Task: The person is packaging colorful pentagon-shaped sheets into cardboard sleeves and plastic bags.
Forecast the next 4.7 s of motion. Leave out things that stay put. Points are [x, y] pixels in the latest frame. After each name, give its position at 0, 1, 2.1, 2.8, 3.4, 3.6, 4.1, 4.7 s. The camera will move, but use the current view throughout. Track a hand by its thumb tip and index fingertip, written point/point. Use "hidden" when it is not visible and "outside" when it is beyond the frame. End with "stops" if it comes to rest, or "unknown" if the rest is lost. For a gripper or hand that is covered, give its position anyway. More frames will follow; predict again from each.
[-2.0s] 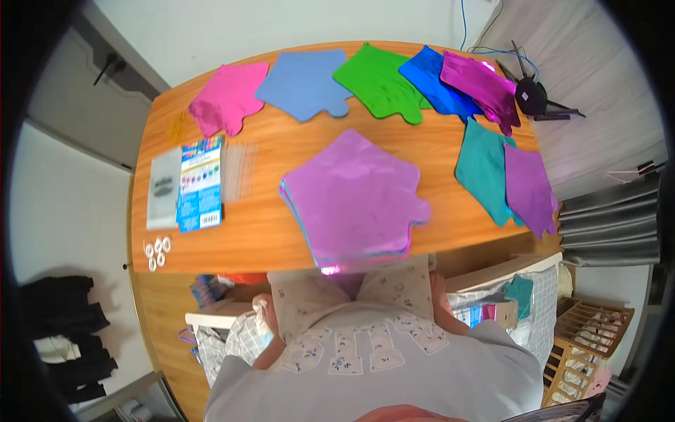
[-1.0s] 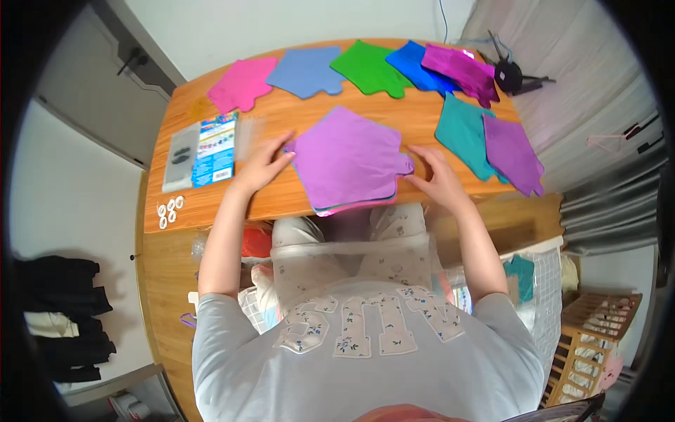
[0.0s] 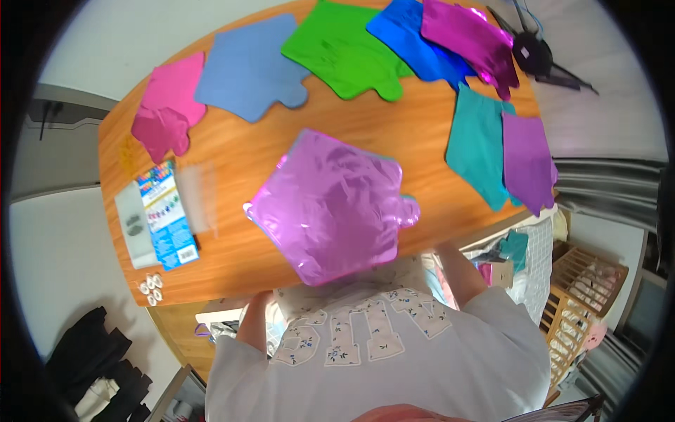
stack of pentagon foil sheets, light purple on one side and pink on the other: [330, 207] [330, 207] [325, 198] [331, 209] [331, 225] [337, 230] [342, 238] [340, 217]
left hand: [280, 290]/[278, 282] [280, 288]/[273, 280] [254, 214]/[250, 180] [296, 288]/[296, 281] [316, 267]/[322, 269] [316, 277]/[322, 279] [300, 282]/[300, 288] [211, 182]/[205, 180]
right hand: [399, 233]/[398, 225] [410, 242]/[408, 236] [396, 207]/[394, 171] [409, 223]/[404, 190] [410, 257]/[415, 225] [410, 275]/[419, 240] [402, 268]/[410, 243] [409, 240]/[414, 213]

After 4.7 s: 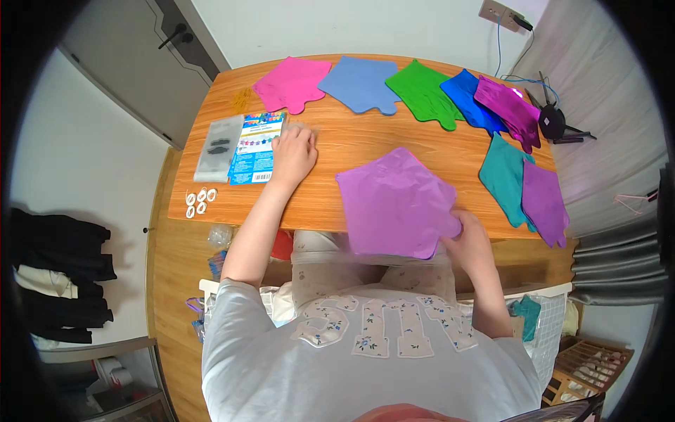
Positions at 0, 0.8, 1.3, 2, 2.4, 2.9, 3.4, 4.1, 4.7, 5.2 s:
stack of pentagon foil sheets, light purple on one side and pink on the other: [397, 205] [396, 214] [398, 214] [397, 216] [401, 222] [399, 228] [387, 200] stops
left hand: [314, 145]/[311, 140] [342, 198]/[352, 180] [343, 192]/[347, 185] [333, 248]/[334, 242] [373, 238]/[385, 249] [381, 250]/[381, 258] [347, 226]/[344, 230] [329, 190]/[334, 177] [326, 191]/[333, 183] [326, 191]/[332, 182]
right hand: [445, 236]/[453, 214] [448, 244]/[457, 221] [449, 247]/[459, 220] [450, 247]/[458, 223] [452, 259]/[461, 236] [449, 267]/[459, 247] [443, 225]/[449, 203] [445, 219]/[446, 192] [446, 223]/[445, 195] [449, 223]/[448, 197]

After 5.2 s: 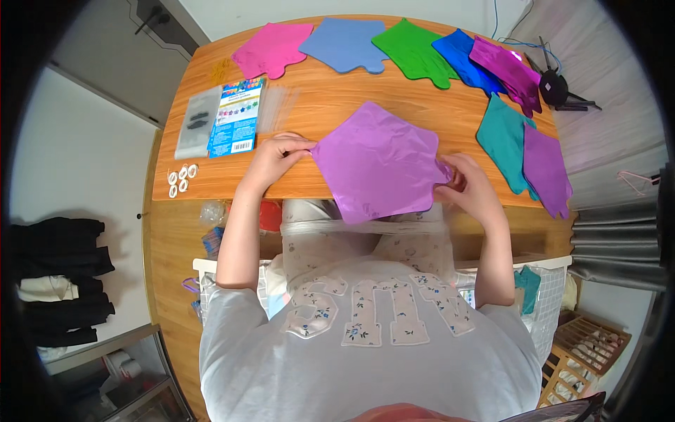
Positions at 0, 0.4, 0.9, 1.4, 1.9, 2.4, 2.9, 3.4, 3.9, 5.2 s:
stack of pentagon foil sheets, light purple on one side and pink on the other: [378, 164] [377, 164] [379, 153] [376, 150] [377, 147] [378, 146] [380, 149] [374, 151] stops
left hand: [309, 158]/[315, 148] [345, 222]/[350, 195] [346, 188]/[349, 180] [348, 164]/[344, 159] [377, 195]/[376, 168] [376, 208]/[379, 179] [379, 219]/[388, 185] [385, 221]/[388, 185] unknown
right hand: [444, 188]/[443, 160] [432, 190]/[421, 183] [421, 195]/[415, 184] [415, 176]/[412, 168] [414, 174]/[410, 167] [388, 203]/[382, 178] [431, 206]/[428, 182] [386, 120]/[387, 99] [380, 117]/[378, 114] [382, 114]/[384, 97]

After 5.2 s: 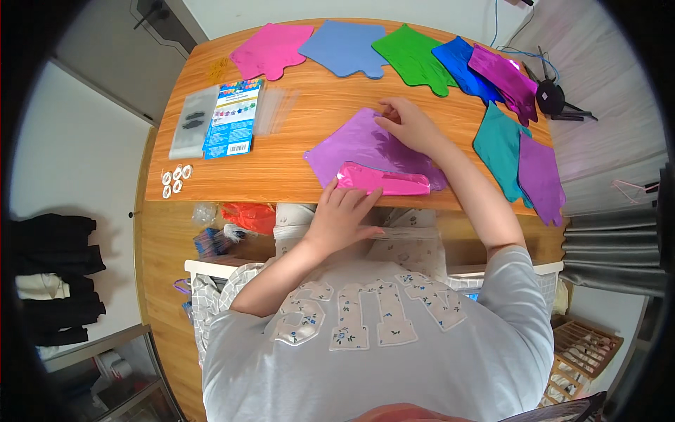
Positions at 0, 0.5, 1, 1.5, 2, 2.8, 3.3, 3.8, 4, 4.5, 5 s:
stack of pentagon foil sheets, light purple on one side and pink on the other: [372, 156] [374, 154] [369, 167] [369, 170] [370, 172] [370, 173] [374, 170] stops
left hand: [378, 231]/[380, 190] [378, 230]/[381, 189] [376, 231]/[371, 189] [363, 229]/[352, 210] [362, 227]/[354, 212] [365, 227]/[361, 209] [369, 190]/[367, 166] [371, 184]/[369, 150] [371, 184]/[371, 152] [366, 183]/[366, 150] [368, 182]/[354, 143]
right hand: [380, 118]/[382, 102] [377, 128]/[377, 125] [393, 188]/[378, 173] [392, 196]/[378, 184] [394, 195]/[381, 185] [394, 196]/[381, 187] [391, 197]/[382, 189] [391, 195]/[381, 189] [382, 192]/[375, 183] [382, 167]/[392, 148] [403, 161]/[425, 142]

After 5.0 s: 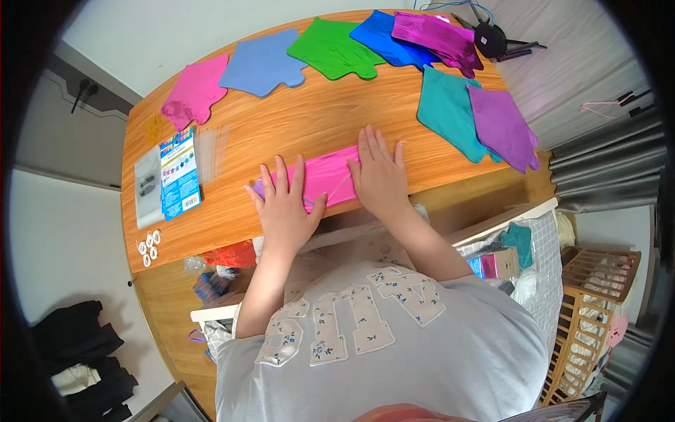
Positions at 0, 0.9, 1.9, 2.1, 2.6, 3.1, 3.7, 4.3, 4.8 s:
stack of pentagon foil sheets, light purple on one side and pink on the other: [323, 177] [315, 176] [328, 213] [330, 218] [335, 222] [336, 232] [337, 228] [332, 204] [333, 210]
left hand: [320, 193]/[293, 160] [318, 193]/[288, 160] [296, 246]/[302, 215] [305, 235]/[323, 214] [312, 239]/[327, 217] [315, 247]/[320, 233] [314, 245]/[317, 233] [312, 241]/[306, 239] [312, 240]/[304, 237]
right hand: [349, 160]/[366, 132] [316, 204]/[326, 159] [360, 224]/[350, 220] [361, 229]/[351, 224] [358, 232]/[349, 227] [360, 240]/[350, 235] [363, 238]/[350, 229] [354, 223]/[361, 220] [353, 229]/[362, 225]

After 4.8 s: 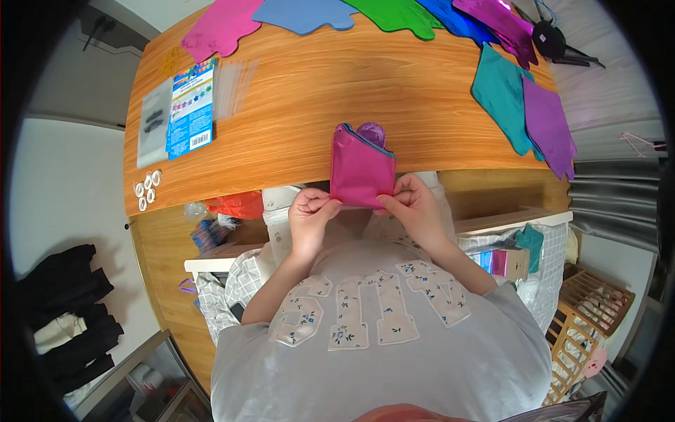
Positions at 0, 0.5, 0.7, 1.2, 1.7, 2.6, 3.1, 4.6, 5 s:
stack of pentagon foil sheets, light purple on one side and pink on the other: [363, 170] [359, 174] [362, 200] [363, 187] [363, 163] [345, 174] [359, 178] [386, 172] [398, 210]
left hand: [332, 200]/[324, 195] [334, 208]/[327, 200] [329, 211]/[331, 203] [327, 207]/[329, 199] [334, 202]/[327, 185] [318, 174]/[344, 171] [333, 175]/[356, 175] [365, 210]/[358, 227] [388, 221]/[411, 249]
right hand: [383, 196]/[393, 192] [384, 204]/[401, 196] [388, 216]/[396, 208] [388, 214]/[396, 207] [383, 190]/[401, 187] [381, 207]/[392, 194] [385, 183]/[392, 172] [421, 151]/[416, 158] [429, 182]/[414, 166]

